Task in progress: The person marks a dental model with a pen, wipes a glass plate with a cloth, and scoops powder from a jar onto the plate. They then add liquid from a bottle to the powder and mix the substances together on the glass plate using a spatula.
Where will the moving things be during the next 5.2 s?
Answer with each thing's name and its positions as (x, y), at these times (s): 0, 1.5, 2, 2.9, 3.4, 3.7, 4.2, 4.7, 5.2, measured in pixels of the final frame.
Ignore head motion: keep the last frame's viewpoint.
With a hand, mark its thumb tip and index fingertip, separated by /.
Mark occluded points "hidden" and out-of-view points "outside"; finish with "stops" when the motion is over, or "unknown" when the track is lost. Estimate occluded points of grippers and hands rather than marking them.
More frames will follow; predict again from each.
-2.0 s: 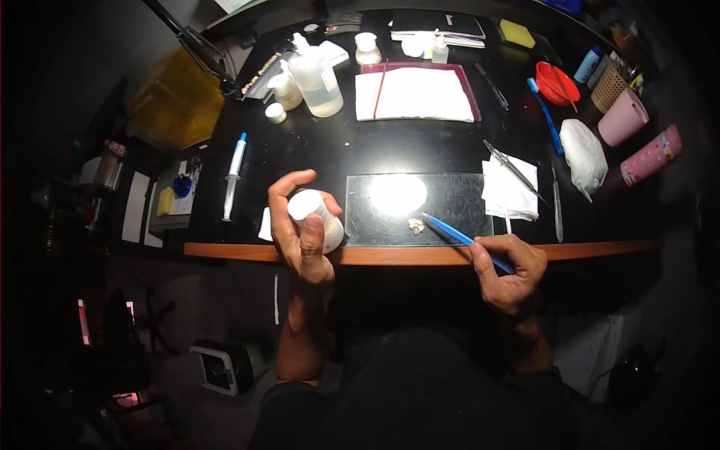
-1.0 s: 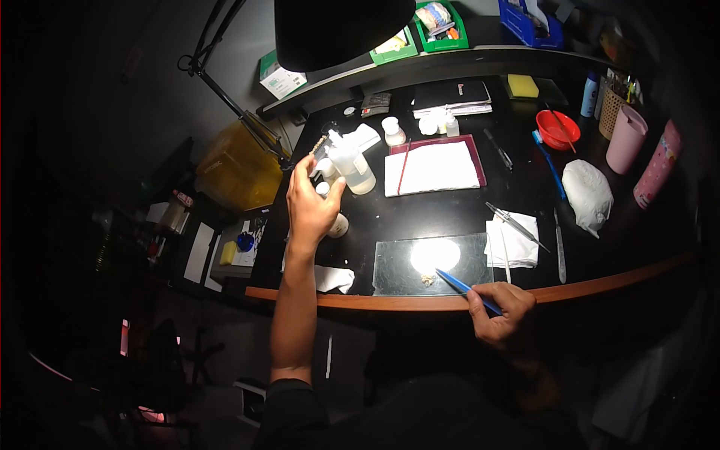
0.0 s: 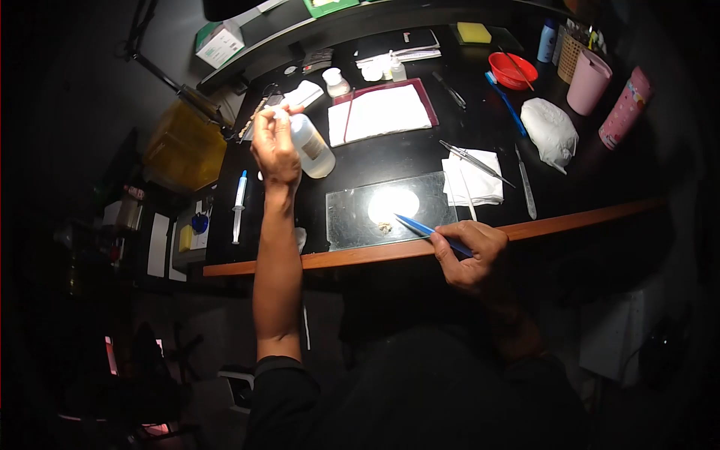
large translucent squeeze bottle: (311, 146) (313, 159) (317, 161) (314, 158) (314, 158) (313, 158) (301, 160) (306, 226) (336, 250)
small white bottle cap: (279, 114) (247, 123) (244, 132) (239, 147) hidden hidden hidden hidden hidden
left hand: (279, 112)/(286, 108) (290, 123)/(282, 117) (296, 121)/(284, 122) (244, 149)/(242, 142) (247, 174)/(233, 161) (327, 165)/(279, 141) (328, 166)/(283, 142) (332, 241)/(296, 191) (332, 274)/(339, 219)

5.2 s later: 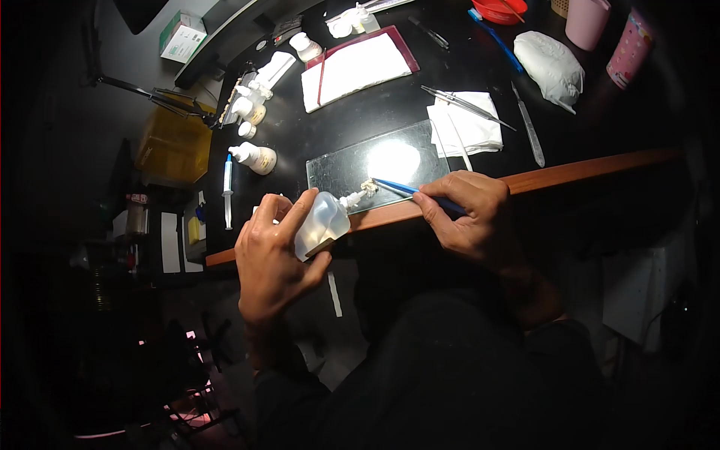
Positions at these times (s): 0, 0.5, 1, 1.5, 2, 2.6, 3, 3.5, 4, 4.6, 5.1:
large translucent squeeze bottle: (319, 223) (327, 214) (329, 212) (314, 223) (314, 224) (323, 218) (326, 217) (293, 211) (264, 130) (277, 115) (278, 119)
blue mixing spatula: (414, 193) (418, 193) (418, 193) (413, 194) (408, 199) (413, 194) (413, 193) (416, 194) (415, 194) (406, 196) (394, 200)
left hand: (317, 250)/(313, 190) (320, 241)/(319, 188) (319, 239)/(319, 186) (316, 249)/(308, 194) (318, 251)/(308, 197) (319, 244)/(315, 197) (319, 243)/(316, 197) (305, 238)/(291, 185) (287, 132)/(242, 116) (301, 116)/(257, 106) (285, 138)/(228, 124)
right hand: (421, 197)/(426, 196) (422, 196)/(429, 196) (421, 196)/(429, 197) (416, 199)/(422, 195) (416, 209)/(417, 203) (421, 203)/(425, 199) (420, 203)/(426, 200) (421, 200)/(427, 197) (421, 198)/(425, 194) (420, 202)/(417, 193) (414, 217)/(397, 194)

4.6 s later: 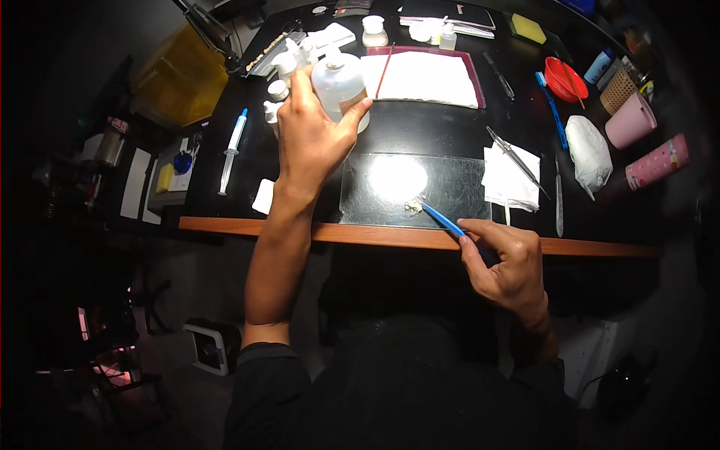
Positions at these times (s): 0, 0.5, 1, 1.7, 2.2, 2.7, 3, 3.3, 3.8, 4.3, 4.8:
blue mixing spatula: (453, 228) (442, 229) (429, 224) (428, 227) (440, 226) (432, 223) (436, 229) (440, 219) (441, 223) stops
left hand: (368, 102)/(324, 70) (344, 119)/(284, 74) (346, 205)/(351, 172) (348, 205)/(352, 177) (372, 209)/(359, 180) (373, 210)/(363, 177) stops
right hand: (465, 239)/(465, 229) (456, 251)/(449, 224) (444, 255)/(432, 225) (441, 254)/(431, 227) (452, 242)/(439, 220) (442, 246)/(433, 222) (448, 247)/(437, 225) (450, 236)/(441, 216) (449, 247)/(440, 224) (444, 250)/(437, 227) (447, 244)/(441, 224)

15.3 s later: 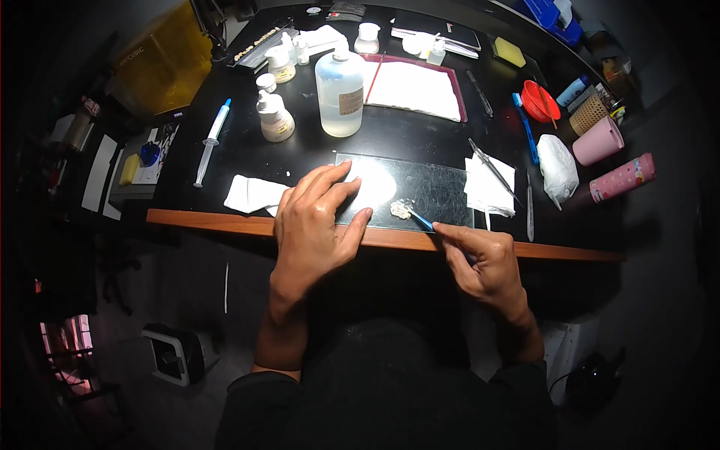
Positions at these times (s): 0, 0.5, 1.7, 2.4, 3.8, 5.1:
large translucent squeeze bottle: (340, 93) (340, 93) (340, 93) (343, 91) (338, 87) (328, 163)
blue mixing spatula: (434, 228) (423, 233) (427, 225) (440, 217) (501, 165) (467, 189)
left hand: (362, 213)/(355, 181) (361, 212)/(357, 182) (363, 212)/(356, 180) (365, 108)/(314, 56) (365, 104)/(326, 73) (320, 177)/(341, 120)
right hand: (446, 245)/(437, 222) (431, 252)/(422, 227) (437, 242)/(428, 222) (452, 230)/(442, 213) (504, 173)/(497, 157) (471, 206)/(466, 186)

